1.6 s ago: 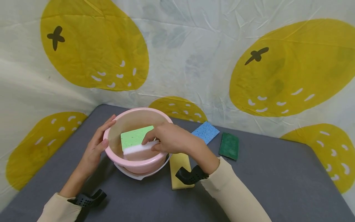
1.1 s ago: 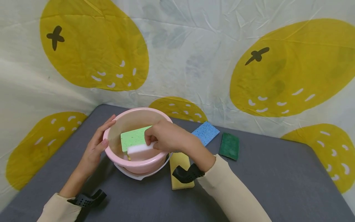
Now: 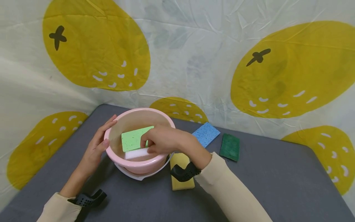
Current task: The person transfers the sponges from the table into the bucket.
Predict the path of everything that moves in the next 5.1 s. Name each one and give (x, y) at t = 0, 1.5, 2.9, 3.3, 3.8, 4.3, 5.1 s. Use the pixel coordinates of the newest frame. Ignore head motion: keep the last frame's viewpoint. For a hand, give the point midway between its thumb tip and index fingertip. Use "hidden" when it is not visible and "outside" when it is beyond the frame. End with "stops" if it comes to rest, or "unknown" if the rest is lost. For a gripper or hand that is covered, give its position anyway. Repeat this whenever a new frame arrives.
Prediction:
yellow sponge: (182, 171) (182, 171) (182, 171) (182, 173) (178, 181) (177, 184) (176, 185)
right hand: (148, 151) (152, 144) (188, 164) (185, 167) (191, 172) (190, 176) (190, 179)

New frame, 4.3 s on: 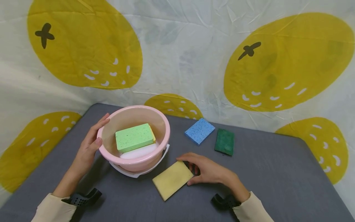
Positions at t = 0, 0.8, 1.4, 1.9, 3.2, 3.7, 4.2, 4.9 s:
yellow sponge: (173, 180) (172, 181) (176, 181) (173, 173) (136, 134) (135, 137) (136, 138) (135, 140)
right hand: (186, 172) (186, 175) (192, 172) (192, 164) (152, 127) (148, 131) stops

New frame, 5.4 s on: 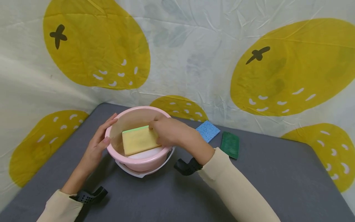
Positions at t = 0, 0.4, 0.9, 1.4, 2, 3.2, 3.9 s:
right hand: (158, 135) (155, 140) (153, 138) (164, 130) (192, 133) (232, 140) (238, 145)

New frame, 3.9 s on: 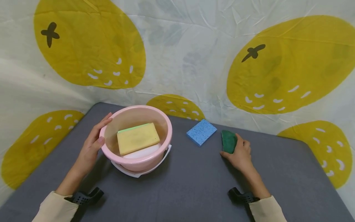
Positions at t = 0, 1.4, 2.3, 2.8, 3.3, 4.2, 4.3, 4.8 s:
dark green scouring sponge: (229, 142) (232, 141) (198, 136) (171, 123) (152, 122) (133, 127) (132, 126) (129, 127)
right hand: (235, 143) (243, 146) (224, 131) (199, 123) (172, 122) (148, 124) (147, 124) (142, 122)

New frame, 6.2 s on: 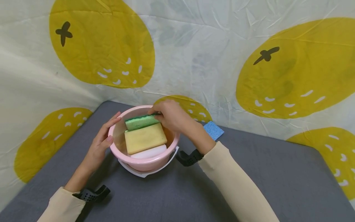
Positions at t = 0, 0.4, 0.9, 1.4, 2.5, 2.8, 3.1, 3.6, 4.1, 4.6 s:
dark green scouring sponge: (143, 121) (142, 124) (143, 127) (143, 128) (144, 141) (146, 145) (146, 145) (147, 144) stops
right hand: (154, 116) (155, 120) (155, 130) (154, 131) (153, 143) (156, 147) (153, 141) (153, 142) (159, 130) (193, 126)

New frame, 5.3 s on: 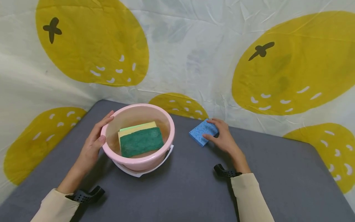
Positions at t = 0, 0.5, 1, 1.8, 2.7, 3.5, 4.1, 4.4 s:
blue sponge: (204, 132) (203, 137) (201, 142) (201, 141) (204, 128) (182, 117) (148, 116) (139, 118)
right hand: (209, 130) (215, 134) (214, 141) (214, 144) (216, 134) (197, 118) (168, 120) (160, 121)

